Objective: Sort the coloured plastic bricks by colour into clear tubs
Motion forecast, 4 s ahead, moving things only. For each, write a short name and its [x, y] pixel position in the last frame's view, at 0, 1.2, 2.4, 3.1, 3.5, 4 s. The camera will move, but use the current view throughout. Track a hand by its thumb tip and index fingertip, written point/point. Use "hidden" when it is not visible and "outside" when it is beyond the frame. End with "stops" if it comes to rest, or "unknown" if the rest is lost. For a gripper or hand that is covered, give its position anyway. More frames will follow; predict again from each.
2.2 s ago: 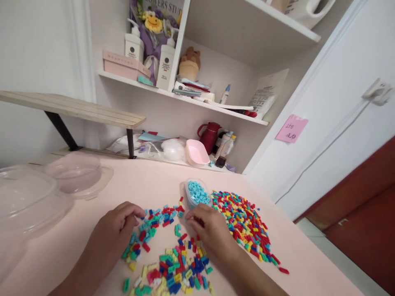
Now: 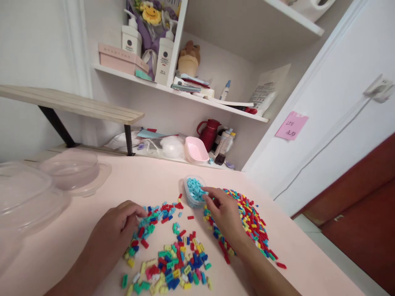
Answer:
left hand: [135, 215]/[143, 218] [133, 213]/[141, 216] [124, 207]/[136, 209] [133, 214]/[142, 204] [127, 207]/[136, 206] [133, 210]/[141, 211]
right hand: [205, 196]/[200, 190] [200, 206]/[191, 205] [206, 199]/[199, 196] [160, 260]/[149, 242] [177, 235]/[164, 232] [177, 240]/[166, 233]

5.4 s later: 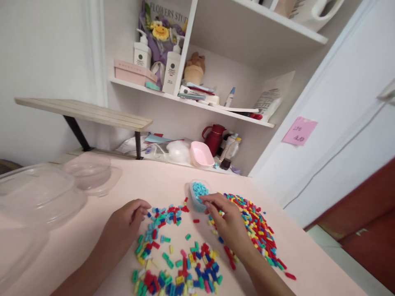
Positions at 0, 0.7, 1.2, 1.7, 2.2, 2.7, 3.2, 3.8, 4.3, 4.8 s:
light blue brick: hidden [163, 239] [165, 240] [164, 252] [207, 195] hidden hidden hidden hidden hidden
left hand: [143, 210]/[148, 211] [143, 214]/[152, 216] [145, 212]/[151, 215] [144, 211]/[151, 214] [134, 209]/[142, 210] [140, 217]/[149, 220] [135, 223]/[138, 227] [139, 240]/[145, 231] [151, 240]/[155, 235] [153, 242]/[156, 227]
right hand: [208, 204]/[199, 201] [166, 241]/[160, 235] [169, 242]/[161, 242] [169, 252]/[161, 252] [213, 195]/[207, 191] [161, 270]/[146, 241] [177, 239]/[166, 231] [176, 246]/[169, 244] [172, 255]/[164, 249] [181, 234]/[173, 236]

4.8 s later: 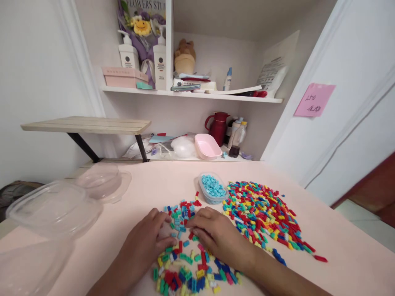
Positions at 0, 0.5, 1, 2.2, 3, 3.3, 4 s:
light blue brick: hidden [186, 242] [186, 242] [186, 242] [197, 230] [209, 198] hidden
left hand: [170, 241]/[171, 226] [165, 235]/[173, 229] [175, 241]/[174, 240] unknown
right hand: [195, 230]/[188, 232] [205, 235]/[190, 240] [201, 229]/[190, 231] [202, 236]/[184, 235] [203, 233]/[194, 228] [214, 201]/[209, 197] [198, 232]/[183, 232]

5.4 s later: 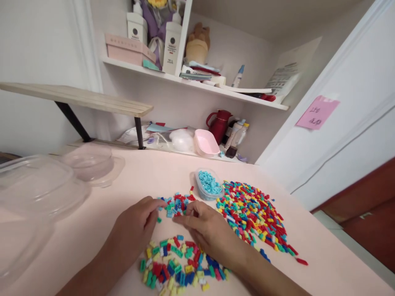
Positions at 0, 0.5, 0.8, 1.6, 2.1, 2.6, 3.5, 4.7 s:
light blue brick: hidden [182, 226] [211, 192] hidden hidden hidden hidden hidden
left hand: [156, 209]/[167, 206] [156, 206]/[163, 204] [152, 203]/[158, 202] [154, 206]/[163, 203] [157, 209]/[166, 207] [158, 209]/[167, 207] [157, 209]/[166, 206] [155, 207]/[162, 205]
right hand: [191, 226]/[175, 220] [188, 227]/[181, 226] [213, 195]/[208, 193] [197, 221]/[183, 213] [201, 215]/[187, 199] [201, 215]/[187, 198] [199, 221]/[192, 216] [200, 214]/[190, 212]

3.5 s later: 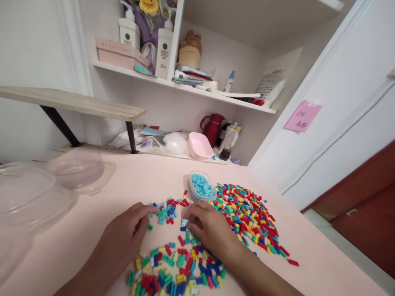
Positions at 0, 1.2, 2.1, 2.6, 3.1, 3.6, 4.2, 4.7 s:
light blue brick: hidden [184, 223] [202, 186] hidden hidden hidden hidden hidden
light blue brick: hidden hidden hidden hidden [178, 220] [177, 221] [187, 215] [212, 187]
left hand: [149, 215]/[158, 213] [146, 214]/[154, 212] [142, 209]/[151, 206] [152, 220]/[166, 218] [154, 225]/[168, 230] [149, 216]/[158, 220] [148, 216]/[158, 219] [145, 215]/[152, 217]
right hand: [192, 226]/[185, 221] [193, 219]/[183, 217] [206, 188]/[199, 188] [185, 217]/[171, 211] [188, 222]/[178, 211] [179, 223]/[174, 223] [188, 212]/[183, 212] [214, 187]/[208, 185]

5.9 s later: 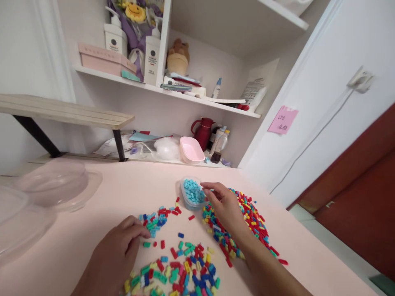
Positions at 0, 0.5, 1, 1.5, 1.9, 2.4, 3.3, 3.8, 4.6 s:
light blue brick: hidden hidden hidden hidden [155, 235] [170, 233] [198, 196] hidden hidden
left hand: [140, 235]/[149, 240] [138, 234]/[148, 240] [138, 234]/[148, 240] [131, 233]/[144, 237] [132, 242]/[153, 240] [141, 254]/[168, 240] [136, 231]/[146, 231] [134, 230]/[146, 230] [131, 232]/[147, 231]
right hand: [207, 191]/[201, 187] [212, 201]/[196, 194] [203, 197]/[195, 198] [198, 205]/[189, 199] [175, 235]/[155, 227] [178, 234]/[167, 228] [203, 202]/[194, 195] [175, 240]/[167, 243] [174, 242]/[164, 234]

